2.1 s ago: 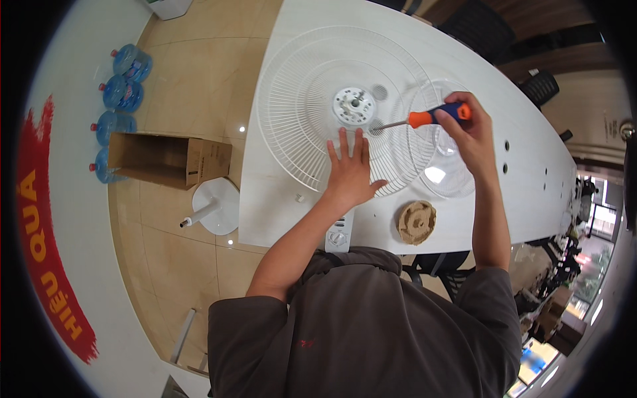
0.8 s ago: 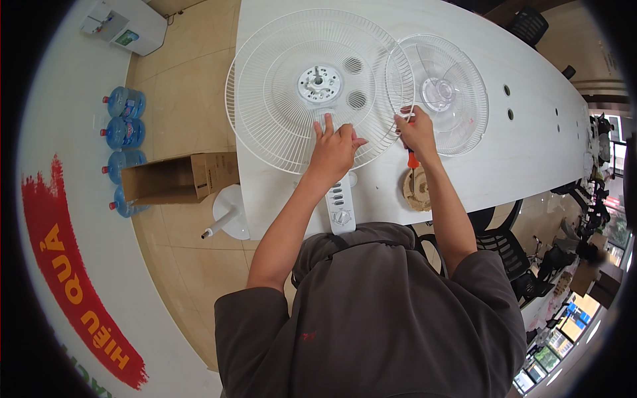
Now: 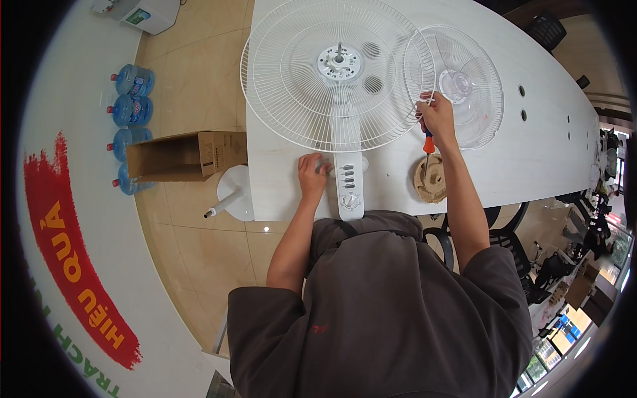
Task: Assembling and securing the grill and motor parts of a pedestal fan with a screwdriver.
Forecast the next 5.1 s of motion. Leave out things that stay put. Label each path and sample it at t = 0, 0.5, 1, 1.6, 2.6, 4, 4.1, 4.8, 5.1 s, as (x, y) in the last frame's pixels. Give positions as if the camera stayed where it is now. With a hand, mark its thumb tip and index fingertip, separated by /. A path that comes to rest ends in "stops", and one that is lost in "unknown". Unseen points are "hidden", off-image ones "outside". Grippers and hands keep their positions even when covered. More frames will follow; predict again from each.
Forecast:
orange and blue screwdriver: (429, 145) (423, 155) (462, 123) (378, 44) (374, 43) (379, 44) (373, 45) (367, 51) (365, 49)
left hand: (322, 164)/(320, 158) (327, 82)/(305, 68) (347, 80)/(340, 62) (351, 86)/(340, 59) stops
right hand: (419, 104)/(419, 100) (416, 116)/(417, 109) (454, 96)/(468, 87) (379, 37)/(393, 27) (376, 36)/(388, 26) (382, 35)/(394, 26) (375, 40)/(383, 27) (375, 55)/(367, 42) (369, 58)/(364, 38)

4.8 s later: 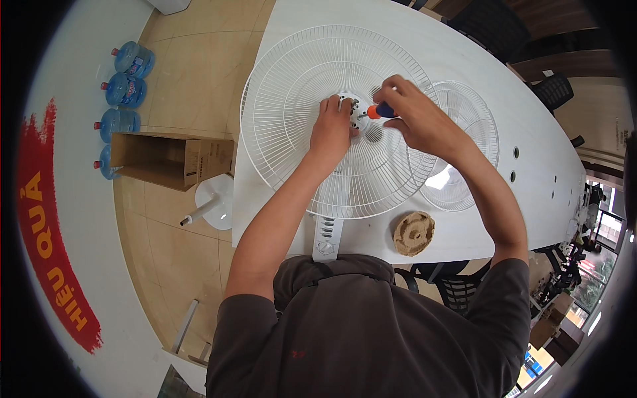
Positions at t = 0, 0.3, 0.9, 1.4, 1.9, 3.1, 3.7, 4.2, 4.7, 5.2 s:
orange and blue screwdriver: (378, 111) (376, 107) (370, 103) (373, 102) (378, 98) (380, 109) (377, 100) (372, 90) (368, 89) (367, 87)
left hand: (354, 133)/(349, 102) (355, 133)/(350, 103) (353, 133)/(350, 104) (353, 133)/(349, 104) (355, 129)/(348, 100) (380, 119)/(376, 94) (377, 110)/(372, 92) (368, 103)/(367, 91) (367, 100)/(362, 85) (368, 104)/(364, 87)
right hand: (385, 117)/(380, 102) (378, 118)/(378, 95) (371, 108)/(370, 92) (380, 104)/(377, 90) (380, 94)/(377, 78) (378, 114)/(399, 85) (383, 103)/(386, 81) (373, 91)/(378, 67) (369, 86)/(370, 63) (373, 85)/(376, 64)

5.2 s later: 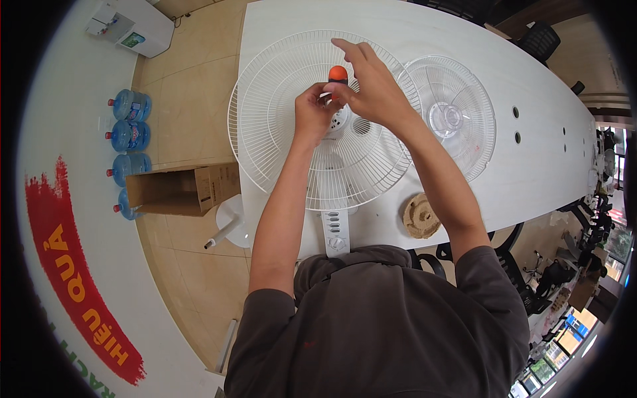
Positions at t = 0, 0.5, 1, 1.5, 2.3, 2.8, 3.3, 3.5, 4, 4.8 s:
orange and blue screwdriver: (337, 84) (336, 85) (333, 85) (337, 87) (332, 89) (341, 88) (332, 88) (331, 90) (350, 82) (391, 76)
left hand: (345, 99)/(338, 84) (341, 99)/(338, 86) (342, 95)/(337, 83) (345, 99)/(342, 89) (342, 99)/(337, 88) (346, 102)/(339, 92) (345, 101)/(342, 90) (343, 101)/(339, 90) (340, 105)/(334, 84) (350, 103)/(348, 96)
right hand: (338, 80)/(336, 60) (340, 83)/(336, 64) (336, 86)/(333, 62) (333, 90)/(330, 67) (333, 93)/(325, 70) (335, 90)/(329, 68) (326, 95)/(322, 69) (327, 95)/(327, 76) (347, 75)/(356, 61) (408, 57)/(412, 56)

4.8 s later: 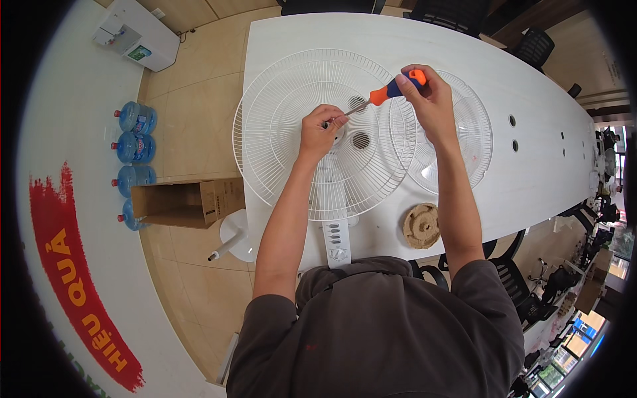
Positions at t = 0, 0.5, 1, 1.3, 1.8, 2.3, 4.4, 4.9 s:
orange and blue screwdriver: (383, 95) (406, 140) (422, 172) (422, 170) (425, 173) (445, 167) (339, 102) (343, 102)
white wire rear fan grill: (325, 131) (325, 131) (329, 132) (324, 134) (327, 133) (327, 131) (309, 123) (309, 123)
left hand: (347, 122)/(345, 114) (319, 124)/(319, 122) (271, 197)/(269, 196) (313, 228)/(308, 226) (288, 216)/(273, 209) (287, 200)/(269, 186) (295, 207)/(277, 195) (293, 208)/(273, 198)
right hand: (398, 76)/(404, 75) (390, 138)/(409, 123) (406, 146)/(409, 131) (406, 144)/(408, 128) (410, 147)/(412, 130) (429, 143)/(438, 134) (349, 106)/(346, 89) (356, 102)/(351, 91)

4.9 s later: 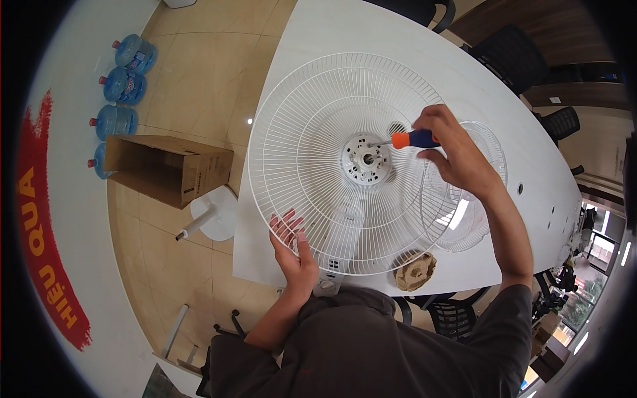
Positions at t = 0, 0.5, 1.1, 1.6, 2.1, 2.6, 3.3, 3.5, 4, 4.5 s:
orange and blue screwdriver: (406, 140) (399, 138) (401, 121) (393, 122) (390, 123) (377, 124) (384, 133) (383, 132) (393, 135) (392, 135)
white wire rear fan grill: (366, 160) (361, 161) (361, 161) (361, 161) (361, 161) (361, 161) (367, 161) (362, 155) (357, 154) (354, 156)
left hand: (301, 234)/(277, 215) (319, 216)/(277, 186) (397, 139)/(394, 124) (396, 127)/(400, 119) (394, 133)/(388, 123) (364, 154)/(361, 152) (363, 165)/(356, 156) (375, 182)/(364, 163) (387, 190)/(368, 163) (392, 192)/(370, 164)
right hand: (420, 147)/(421, 133) (404, 143)/(409, 130) (397, 127)/(409, 105) (405, 128)/(404, 107) (403, 131)/(401, 113) (381, 133)/(379, 102) (382, 142)/(380, 117) (386, 143)/(383, 125) (399, 136)/(405, 107) (400, 145)/(400, 112)

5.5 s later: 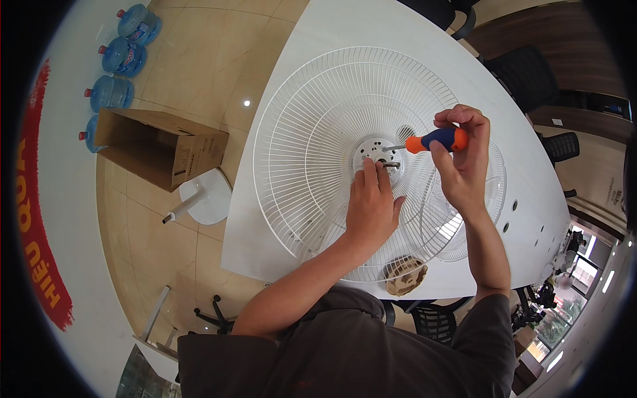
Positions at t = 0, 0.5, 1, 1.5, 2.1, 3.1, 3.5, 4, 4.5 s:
right hand: (428, 141)/(450, 118) (428, 149)/(449, 120) (425, 153)/(441, 126) (425, 144)/(437, 121) (425, 137)/(432, 111) (429, 138)/(436, 116) (430, 135)/(439, 114) (429, 137)/(441, 120) (430, 135)/(445, 120)

